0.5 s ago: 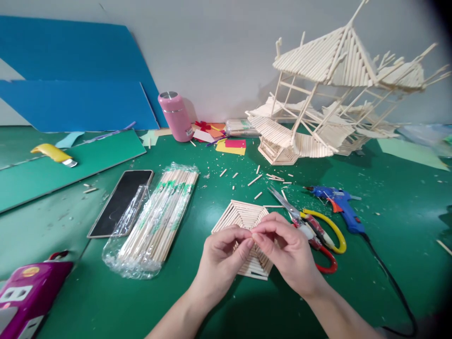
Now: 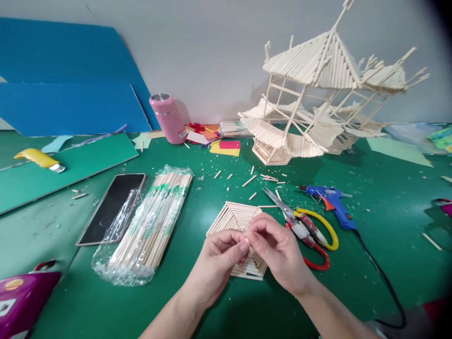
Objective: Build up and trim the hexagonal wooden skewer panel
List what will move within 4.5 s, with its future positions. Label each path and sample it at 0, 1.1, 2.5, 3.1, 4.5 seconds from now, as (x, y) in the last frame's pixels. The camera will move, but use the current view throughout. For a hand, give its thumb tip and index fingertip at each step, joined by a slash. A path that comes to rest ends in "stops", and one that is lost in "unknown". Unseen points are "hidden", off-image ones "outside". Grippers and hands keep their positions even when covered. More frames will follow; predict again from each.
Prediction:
scissors with red and yellow handles: (297, 223) (298, 224) (266, 252) (270, 255) (270, 255)
short wooden skewer piece: (246, 239) (238, 230) (232, 231) stops
left hand: (250, 245)/(251, 244) (242, 234)/(238, 235) (236, 229)/(235, 236) (235, 232)/(238, 236) (237, 233)/(239, 235)
right hand: (248, 235)/(247, 242) (312, 243)/(310, 217) (269, 268)/(270, 232) (271, 268)/(269, 241) (266, 269)/(268, 244)

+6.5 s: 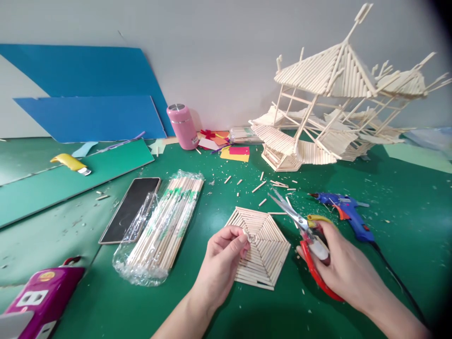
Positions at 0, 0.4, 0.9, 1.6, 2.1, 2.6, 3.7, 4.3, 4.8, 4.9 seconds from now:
scissors with red and yellow handles: (310, 236) (319, 232) stops
blue hot glue gun: (346, 208) (346, 208) (346, 208) (346, 206) (340, 245) hidden (322, 298) stops
left hand: (249, 235)/(246, 240) (247, 236)/(245, 240) (253, 238)/(251, 245) (251, 235)/(250, 245) (248, 267)/(251, 275) (247, 276)/(253, 278) stops
right hand: (303, 245)/(308, 231) (315, 240)/(324, 225) (322, 244)/(331, 227) (352, 221)/(356, 219) (357, 275)/(346, 261) unknown

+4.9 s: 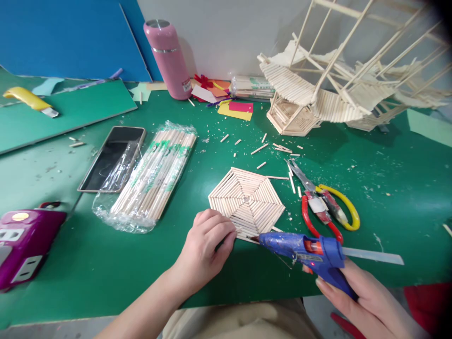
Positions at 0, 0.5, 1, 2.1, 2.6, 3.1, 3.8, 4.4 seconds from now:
blue hot glue gun: (311, 253) (313, 254) (311, 254) hidden hidden (362, 185) (362, 190) (362, 190)
short wooden skewer piece: hidden hidden hidden hidden hidden hidden (262, 243) (256, 264)
left hand: (234, 233)/(240, 234) (233, 233)/(240, 235) (233, 233)/(240, 234) (234, 233)/(241, 235) (234, 233)/(240, 235) (236, 236)/(243, 238) (263, 250)/(264, 254) (252, 259)/(247, 279)

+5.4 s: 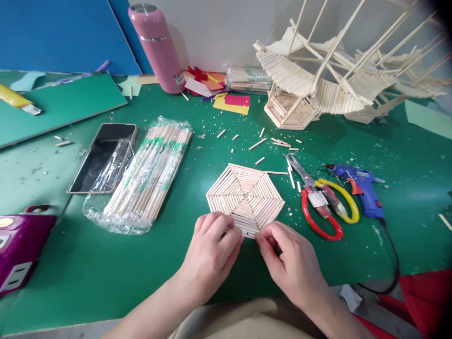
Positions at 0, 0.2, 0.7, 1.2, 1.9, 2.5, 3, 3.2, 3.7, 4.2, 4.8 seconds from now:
left hand: (239, 236)/(243, 238) (239, 236)/(242, 239) (239, 237)/(243, 238) (241, 241)/(250, 235) (243, 243)/(254, 235) (242, 243)/(252, 236) (240, 239)/(248, 235) (241, 241)/(249, 235) (240, 238)/(248, 236) (241, 239)/(248, 238) (239, 247)/(250, 239)
right hand: (263, 236)/(265, 249) (261, 236)/(264, 249) (262, 235)/(264, 237) (274, 237)/(267, 236) (266, 235)/(265, 236) (268, 248)/(251, 236) (267, 252)/(251, 238) (266, 254)/(250, 237) (261, 252)/(246, 232) (261, 251)/(245, 233) (272, 252)/(254, 239)

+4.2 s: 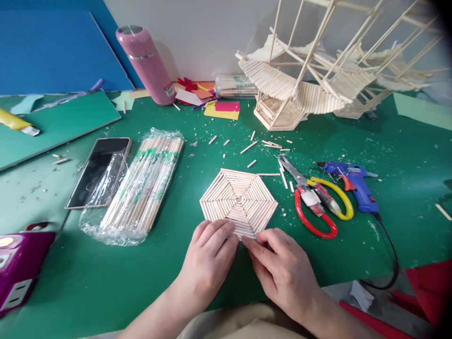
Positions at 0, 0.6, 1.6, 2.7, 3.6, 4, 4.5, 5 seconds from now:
hexagonal wooden skewer panel: (239, 203) (239, 203) (239, 203) (239, 203) (235, 197) (236, 188) (228, 189) (217, 186)
left hand: (234, 243)/(242, 242) (233, 252)/(244, 243) (232, 256)/(243, 242) (230, 240)/(233, 219) (222, 232)/(221, 210) (225, 231)/(230, 239) (240, 228)/(237, 239) (230, 217)/(227, 226)
right hand: (255, 255)/(238, 237) (266, 255)/(249, 242) (264, 255)/(248, 242) (276, 237)/(275, 210) (251, 219)/(248, 206) (266, 223)/(259, 204) (263, 228)/(256, 206) (279, 216)/(285, 191)

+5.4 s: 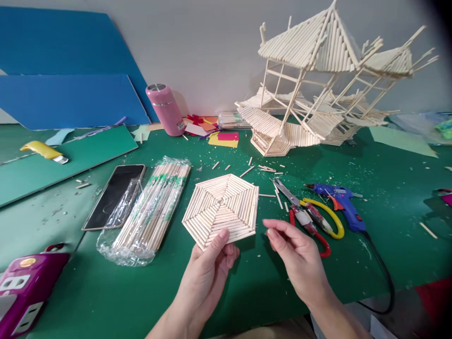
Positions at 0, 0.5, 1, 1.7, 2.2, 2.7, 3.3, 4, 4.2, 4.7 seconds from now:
hexagonal wooden skewer panel: (222, 208) (223, 207) (225, 209) (226, 213) (233, 219) (238, 222) (238, 222) (235, 228) stops
left hand: (230, 229)/(226, 238) (238, 237)/(236, 244) (246, 246)/(241, 248) (244, 247)/(240, 240) (239, 251)/(237, 254) unknown
right hand: (270, 231)/(263, 224) (260, 234)/(256, 238) (257, 236)/(254, 237) (258, 241)/(255, 247) (294, 227)/(288, 225) (370, 206)/(359, 231) (277, 232)/(276, 213) (261, 227)/(252, 226) (261, 225)/(258, 207) (257, 226)/(252, 223)

